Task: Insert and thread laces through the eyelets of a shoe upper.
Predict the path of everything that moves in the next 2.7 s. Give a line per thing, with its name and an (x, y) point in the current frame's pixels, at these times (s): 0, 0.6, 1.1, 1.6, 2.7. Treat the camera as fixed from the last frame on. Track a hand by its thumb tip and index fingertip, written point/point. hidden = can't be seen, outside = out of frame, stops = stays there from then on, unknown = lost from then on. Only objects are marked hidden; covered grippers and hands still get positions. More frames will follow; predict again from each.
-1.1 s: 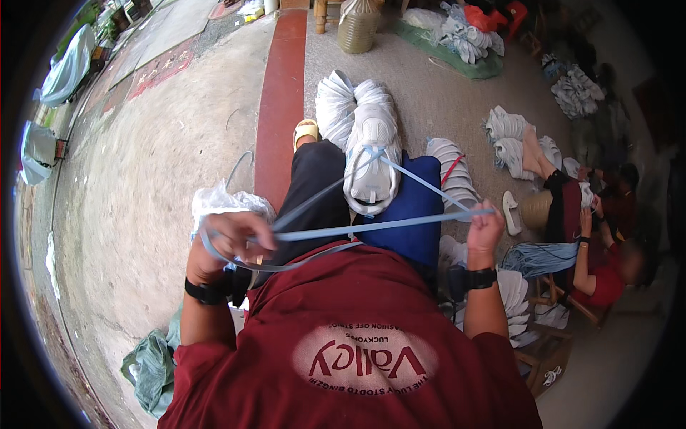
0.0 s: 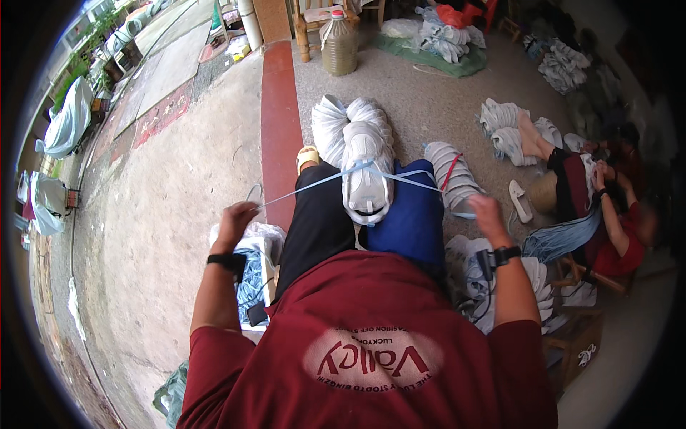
left hand: (256, 212)/(255, 208) (161, 308)/(161, 309) (244, 244)/(245, 251) (346, 177)/(341, 178) (348, 162)/(348, 168)
right hand: (471, 200)/(470, 202) (564, 285)/(564, 288) (507, 261)/(512, 266) (394, 161)/(397, 161) (382, 172)/(383, 170)

